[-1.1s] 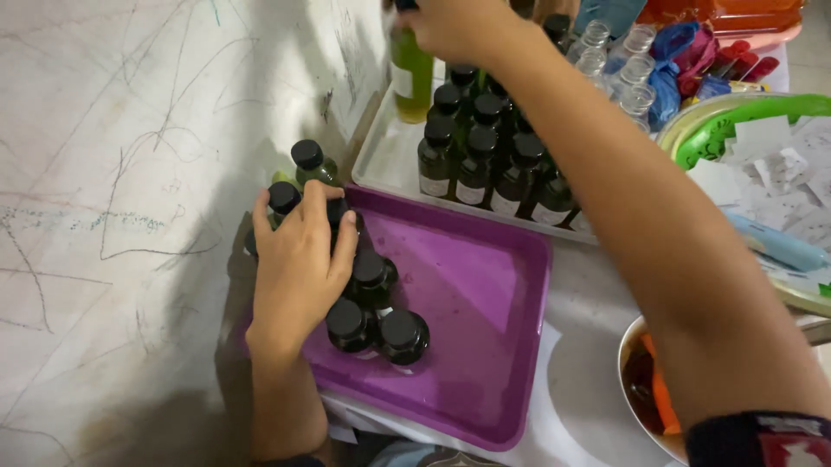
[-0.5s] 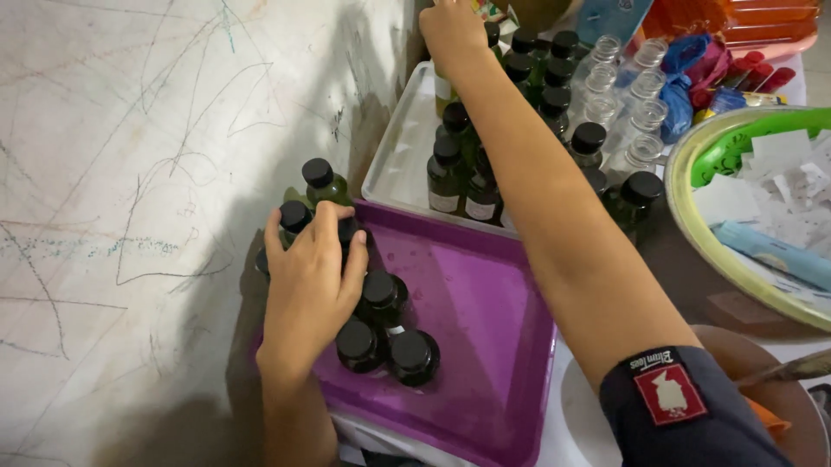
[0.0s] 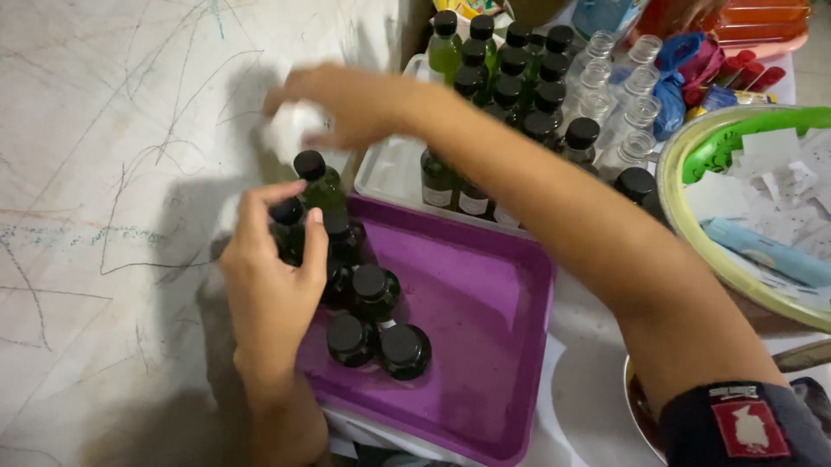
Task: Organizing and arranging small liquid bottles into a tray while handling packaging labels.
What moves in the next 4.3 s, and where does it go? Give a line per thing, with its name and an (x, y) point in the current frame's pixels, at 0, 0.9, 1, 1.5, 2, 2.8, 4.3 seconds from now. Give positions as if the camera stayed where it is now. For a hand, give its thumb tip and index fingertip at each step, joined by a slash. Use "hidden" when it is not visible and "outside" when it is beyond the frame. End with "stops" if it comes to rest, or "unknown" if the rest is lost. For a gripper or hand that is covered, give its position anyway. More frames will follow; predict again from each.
green bottle with black cap: (321, 188) (424, 95) (431, 89) (438, 92) (438, 60) stops
green bottle with black cap: (344, 239) (344, 239) (344, 239) (344, 239) (335, 227) (385, 104) (428, 98)
left hand: (315, 215)/(302, 192) (338, 230)/(327, 221) (339, 230)/(328, 222) (341, 230)/(331, 220) (297, 245)/(292, 226) (295, 245)/(309, 212) (302, 250)/(318, 243)

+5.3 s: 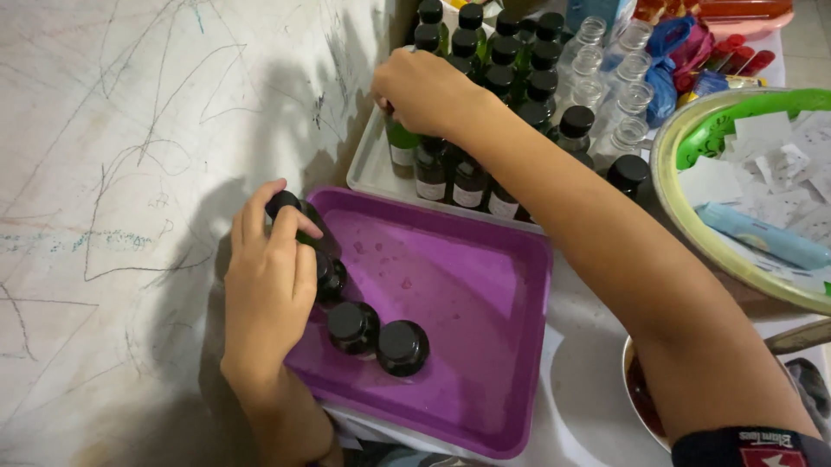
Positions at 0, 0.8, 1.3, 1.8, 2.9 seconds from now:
green bottle with black cap: (403, 348) (399, 361) (428, 276) (398, 163) (393, 161)
right hand: (409, 100)/(401, 114) (432, 376)/(395, 334) (424, 261)/(426, 248) (402, 146)/(386, 126) (397, 145)/(394, 138)

